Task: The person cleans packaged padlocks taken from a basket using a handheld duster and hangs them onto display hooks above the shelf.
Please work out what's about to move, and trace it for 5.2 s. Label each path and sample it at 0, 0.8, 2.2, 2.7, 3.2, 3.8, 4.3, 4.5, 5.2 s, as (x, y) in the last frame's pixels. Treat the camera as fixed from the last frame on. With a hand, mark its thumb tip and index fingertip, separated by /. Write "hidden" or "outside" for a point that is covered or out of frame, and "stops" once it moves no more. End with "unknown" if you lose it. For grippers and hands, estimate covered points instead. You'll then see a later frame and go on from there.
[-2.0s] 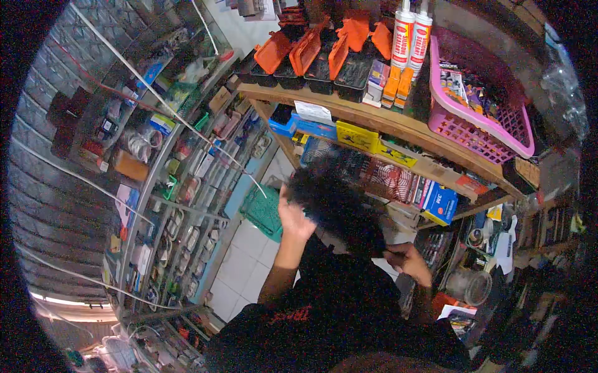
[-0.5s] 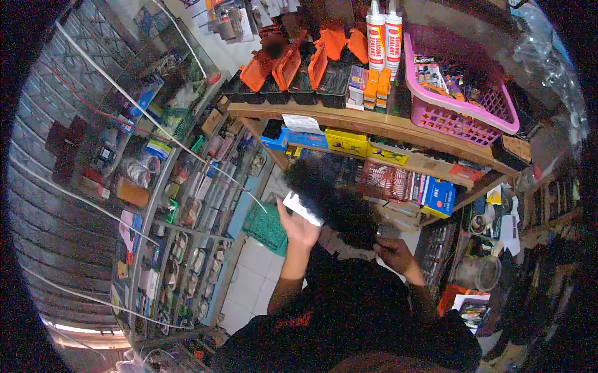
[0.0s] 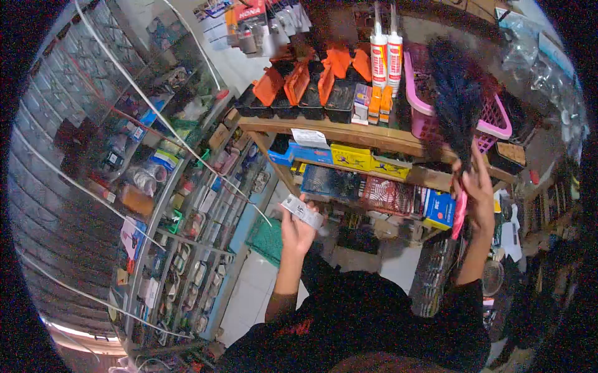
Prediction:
black feather duster with pink handle: (457, 117) (447, 81) (444, 89) (436, 73) (478, 96) (502, 95) (505, 92) stops
silver padlock in red and white HONA pack: (303, 212) (285, 211) (263, 26) (254, 26) stops
left hand: (279, 203)/(303, 194) (273, 214)/(279, 208) (237, 26)/(234, 26) (249, 34)/(224, 29) (425, 114)/(427, 93) (445, 87)/(442, 81) (472, 115)/(466, 106) (474, 127)/(469, 114) (476, 128)/(473, 122)
right hand: (464, 176)/(467, 146) (453, 92)/(455, 88) (263, 57)/(266, 59) (410, 85)/(410, 85) (460, 96)/(466, 109) (498, 96)/(493, 101) (507, 96)/(500, 100) stops

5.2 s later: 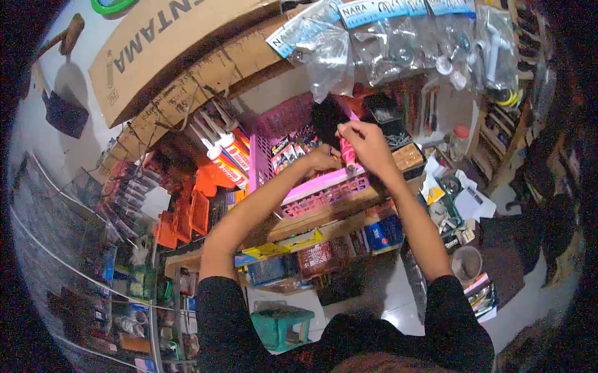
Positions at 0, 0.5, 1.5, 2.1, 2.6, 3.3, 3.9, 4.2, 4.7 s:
black feather duster with pink handle: (332, 121) (327, 122) (317, 134) (300, 142) (313, 125) (351, 180) (247, 274) (248, 278) (242, 289)
brass padlock in orange pack: hidden (331, 156) (259, 153) (249, 296) (247, 305) (222, 281) (197, 277) (194, 281) (197, 282)
left hand: (345, 169)/(343, 161) (341, 159)/(330, 150) (251, 177)/(255, 157) (248, 309)/(251, 290) (241, 309)/(251, 301) (212, 280)/(217, 271) (183, 274)/(196, 258) (179, 280)/(194, 265) (181, 280)/(190, 266)
right hand: (343, 128)/(344, 134) (342, 128)/(342, 132) (339, 131)/(338, 133) (319, 154)/(328, 151) (346, 138)/(339, 117) (351, 239)/(355, 233) (272, 310)/(274, 301) (275, 311)/(276, 306) (269, 313)/(274, 316)

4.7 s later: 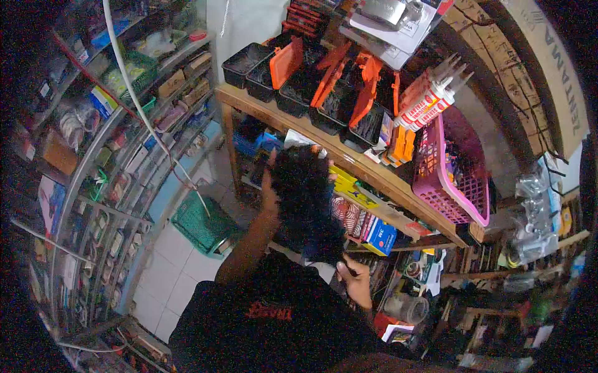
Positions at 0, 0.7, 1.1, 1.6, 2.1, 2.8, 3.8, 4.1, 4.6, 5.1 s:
black feather duster with pink handle: (310, 207) (328, 215) (329, 218) (316, 220) (330, 218) (311, 233) (320, 222) stops
brass padlock in orange pack: (299, 171) (306, 180) (303, 184) (299, 189) (295, 195) (298, 179) (291, 185) (289, 185) (292, 182) (284, 187)
left hand: (275, 147)/(313, 145) (285, 158)/(319, 157) (291, 167)/(320, 170) (280, 167)/(318, 163) (278, 173)/(307, 169) (272, 166)/(313, 161) (268, 168)/(299, 163) (263, 169)/(299, 161) (267, 164)/(308, 161) (256, 171)/(300, 167)
right hand: (341, 261)/(338, 266) (332, 268)/(333, 278) (337, 269)/(335, 279) (339, 273)/(341, 283) (338, 276)/(339, 287) (327, 278)/(327, 283) (334, 274)/(336, 284) (333, 274)/(336, 283) (334, 274)/(338, 283) (331, 274)/(332, 279)

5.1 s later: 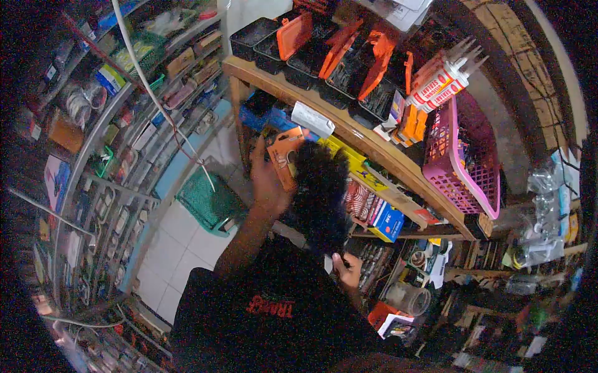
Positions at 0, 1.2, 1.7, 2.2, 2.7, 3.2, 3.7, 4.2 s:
black feather duster with pink handle: (322, 200) (339, 202) (307, 212) (307, 215) (310, 208) (320, 204) (318, 208) (304, 221)
brass padlock in orange pack: (287, 157) (300, 167) (291, 156) (304, 158) (296, 154) (292, 157) (291, 162) (300, 164)
left hand: (258, 139)/(304, 135) (289, 148)/(300, 148) (275, 140)/(305, 139) (275, 134)/(318, 136) (268, 137)/(312, 136) (273, 136)/(311, 136) (270, 140)/(309, 140) (274, 144)/(314, 142)
right hand: (333, 255)/(334, 260) (346, 256)/(346, 268) (341, 260)/(343, 270) (335, 265)/(338, 273) (335, 261)/(339, 268) (341, 258)/(343, 268) (340, 262)/(342, 272) (335, 269)/(337, 279)

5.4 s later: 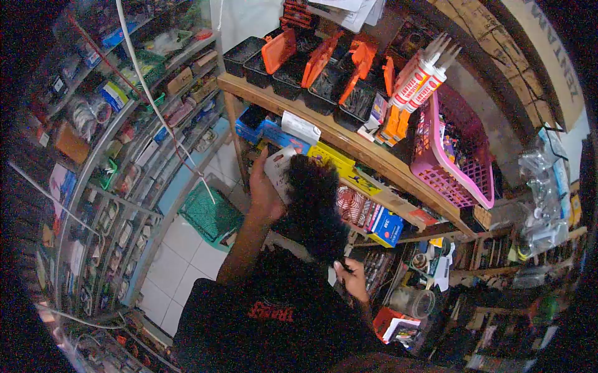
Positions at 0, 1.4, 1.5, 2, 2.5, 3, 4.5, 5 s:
black feather duster with pink handle: (316, 211) (309, 214) (313, 216) (331, 215) (338, 209) (345, 195) (318, 215) (325, 214)
brass padlock in orange pack: (282, 171) (292, 166) (296, 166) (303, 174) (314, 175) (319, 192) (332, 181) (350, 180)
left hand: (260, 149)/(292, 143) (274, 152)/(301, 154) (277, 152)/(303, 154) (285, 150)/(318, 152) (303, 155)/(329, 156) (312, 169)/(344, 177) (302, 178)/(315, 176) (318, 166)/(335, 158)

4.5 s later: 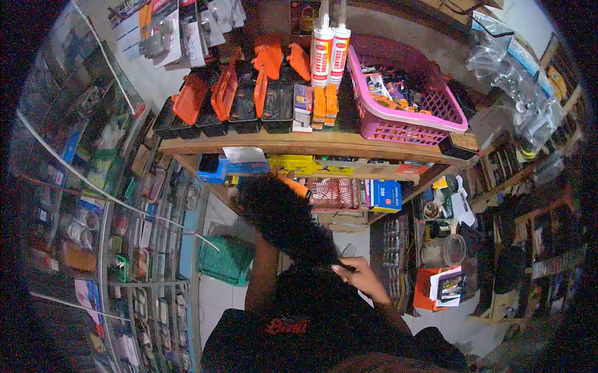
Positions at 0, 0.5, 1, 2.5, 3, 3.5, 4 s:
black feather duster with pink handle: (292, 224) (298, 221) (294, 210) (263, 196) (400, 107) (409, 86) (406, 79)
brass padlock in orange pack: (292, 187) (299, 181) (305, 176) hidden (248, 183) (250, 181) (226, 146)
left hand: (262, 199)/(274, 190) (260, 185)/(277, 168) (292, 182)/(276, 172) (205, 179)/(220, 163) (215, 182)/(239, 166) (243, 180)/(244, 166) (213, 152)/(215, 140)
right hand: (336, 265)/(337, 269) (341, 261)/(342, 265) (341, 250)/(344, 257) (306, 227)/(302, 221) (408, 183)/(416, 162) (427, 91)/(426, 85) (312, 127)/(304, 96)

